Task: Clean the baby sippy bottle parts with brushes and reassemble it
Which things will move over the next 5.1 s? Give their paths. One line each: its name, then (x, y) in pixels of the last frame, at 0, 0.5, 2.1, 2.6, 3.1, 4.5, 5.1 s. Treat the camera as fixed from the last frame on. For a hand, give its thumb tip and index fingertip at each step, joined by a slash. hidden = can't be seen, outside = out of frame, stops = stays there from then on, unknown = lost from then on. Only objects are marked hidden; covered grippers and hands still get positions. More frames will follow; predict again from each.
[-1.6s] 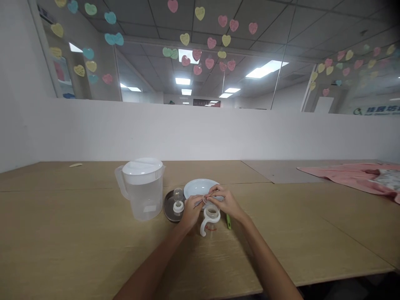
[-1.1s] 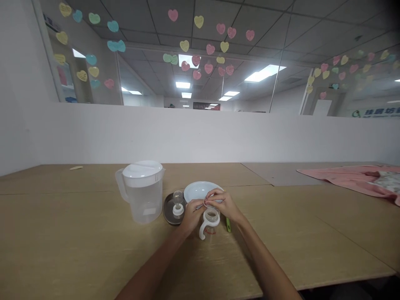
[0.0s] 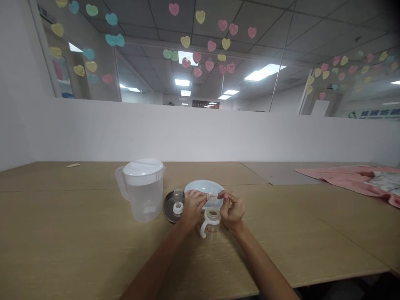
clear silicone nipple with straw: (207, 197) (204, 197) (201, 200) (200, 201) (207, 201) (214, 205) (211, 212)
thin wire straw brush: (215, 196) (220, 189) (204, 196) stops
left hand: (209, 199)/(213, 200) (204, 198)/(207, 200) (201, 203)/(204, 204) (200, 203)/(203, 203) (202, 203)/(205, 204) (214, 211)/(219, 206) (179, 205)/(180, 207)
right hand: (224, 198)/(222, 198) (255, 192)/(258, 194) unknown

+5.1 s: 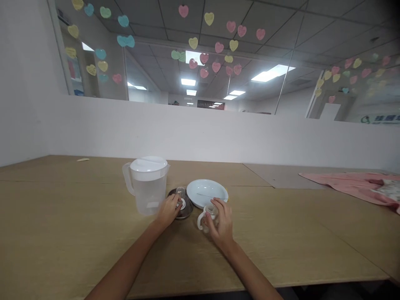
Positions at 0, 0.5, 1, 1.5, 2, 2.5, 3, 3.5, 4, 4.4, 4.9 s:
clear baby bottle with white handles: (209, 218) (207, 227) (212, 216) (209, 216) stops
white screw collar ring: (181, 203) (204, 216) (221, 214) (221, 199) (211, 205) (211, 206) (212, 205) (208, 206) (211, 206) stops
clear silicone nipple with straw: (211, 208) (212, 206) (212, 205) (212, 203) stops
left hand: (180, 201)/(181, 203) (206, 230)/(210, 238) (211, 227)/(215, 225) (211, 223)/(206, 202) (211, 222)/(205, 200) (211, 219)/(208, 201) (211, 219)/(207, 205) (208, 217)/(204, 200) (210, 219)/(206, 198) (210, 221)/(205, 197) (209, 222)/(203, 198)
right hand: (209, 213)/(210, 201) (206, 222)/(202, 211) (215, 212)/(220, 210) (226, 196)/(221, 194) (218, 201)/(213, 200) (211, 208)/(208, 197) (219, 208)/(220, 197) (213, 213)/(210, 207) (207, 207)/(210, 193) (209, 207)/(207, 199) (207, 206)/(211, 200)

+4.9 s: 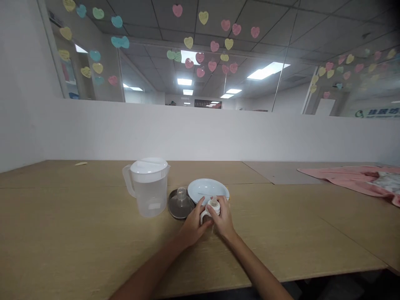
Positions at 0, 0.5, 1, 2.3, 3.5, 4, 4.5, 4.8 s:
clear dome bottle cap: (182, 196) (182, 196) (183, 196) (212, 198) (214, 202) (219, 204) (224, 193) (220, 194)
left hand: (212, 222)/(205, 198) (211, 223)/(205, 198) (187, 200)/(186, 191) (217, 205)/(212, 189) (215, 221)/(210, 198) stops
right hand: (209, 206)/(213, 200) (209, 207)/(211, 203) (209, 207)/(211, 203) (207, 207)/(220, 190) (212, 205)/(216, 192) (215, 210)/(221, 195) (222, 195)/(222, 184) (221, 200)/(216, 189)

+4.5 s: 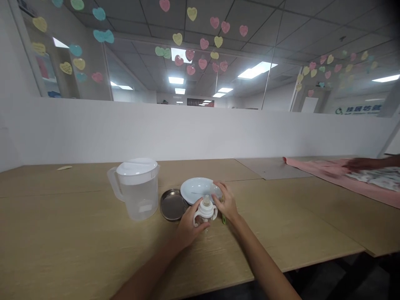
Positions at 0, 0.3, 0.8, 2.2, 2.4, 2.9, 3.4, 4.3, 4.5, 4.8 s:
white screw collar ring: (206, 206) (205, 205) (205, 205) (204, 207) (204, 207) (203, 206) (204, 205) (208, 201) (211, 194) (212, 190)
clear silicone nipple with straw: (207, 200) (206, 199) (206, 199) (205, 202) (205, 203) (204, 201) (204, 200) (209, 196) (213, 190) (214, 184)
left hand: (209, 223)/(203, 199) (208, 222)/(202, 198) (208, 221)/(201, 198) (208, 226)/(209, 206) (209, 227)/(209, 207) (209, 226)/(210, 208) (209, 227)/(209, 209) (209, 227)/(210, 205) stops
right hand: (214, 193)/(214, 182) (214, 199)/(208, 188) (213, 195)/(208, 198) (207, 206)/(202, 193) (202, 214)/(203, 190) (206, 212)/(205, 193) (205, 214)/(202, 197) (209, 205)/(208, 195) (214, 197)/(212, 190) (215, 192)/(211, 187)

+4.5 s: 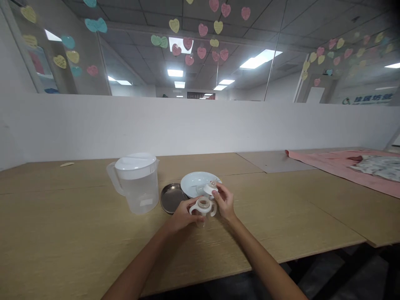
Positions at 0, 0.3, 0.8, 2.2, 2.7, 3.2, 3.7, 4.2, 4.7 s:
white screw collar ring: (211, 188) (211, 184) (221, 176) (222, 178) (211, 184) (211, 185) (215, 184) (219, 184) (223, 191)
clear silicone nipple with straw: (212, 184) (213, 179) (226, 174) (227, 175) (212, 181) (212, 182) (215, 180) (219, 183) (221, 192)
left hand: (208, 221)/(208, 197) (208, 220)/(208, 196) (208, 221)/(207, 197) (208, 220)/(206, 196) (208, 220)/(206, 196) (208, 220)/(206, 196) (208, 219)/(205, 195) (217, 194)/(216, 180) (224, 194)/(225, 192)
right hand: (213, 191)/(212, 185) (214, 186)/(210, 182) (225, 178)/(220, 175) (225, 180)/(227, 178) (210, 190)/(210, 181) (212, 189)/(211, 182) (214, 187)/(216, 179) (215, 189)/(223, 179) (217, 195)/(221, 182)

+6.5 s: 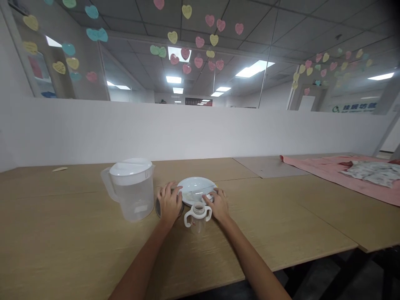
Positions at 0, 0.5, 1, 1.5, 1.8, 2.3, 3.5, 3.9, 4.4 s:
clear plastic pitcher with white lid: (134, 190) (134, 190) (134, 190) (138, 187) (143, 185) (164, 172) (167, 183) (168, 187) (169, 187)
left hand: (180, 193)/(183, 188) (148, 192)/(129, 184) (110, 182)/(111, 181) (118, 164)/(124, 161) (126, 160)/(131, 156) (178, 161)/(178, 150) (167, 152)/(159, 142) (179, 164)/(179, 152) (181, 168)/(185, 158)
right hand: (204, 195)/(208, 196) (206, 196)/(208, 195) (207, 197)/(208, 196) (207, 195)/(207, 195) (207, 195)/(207, 195) (207, 194)/(207, 195) (207, 197)/(206, 208) stops

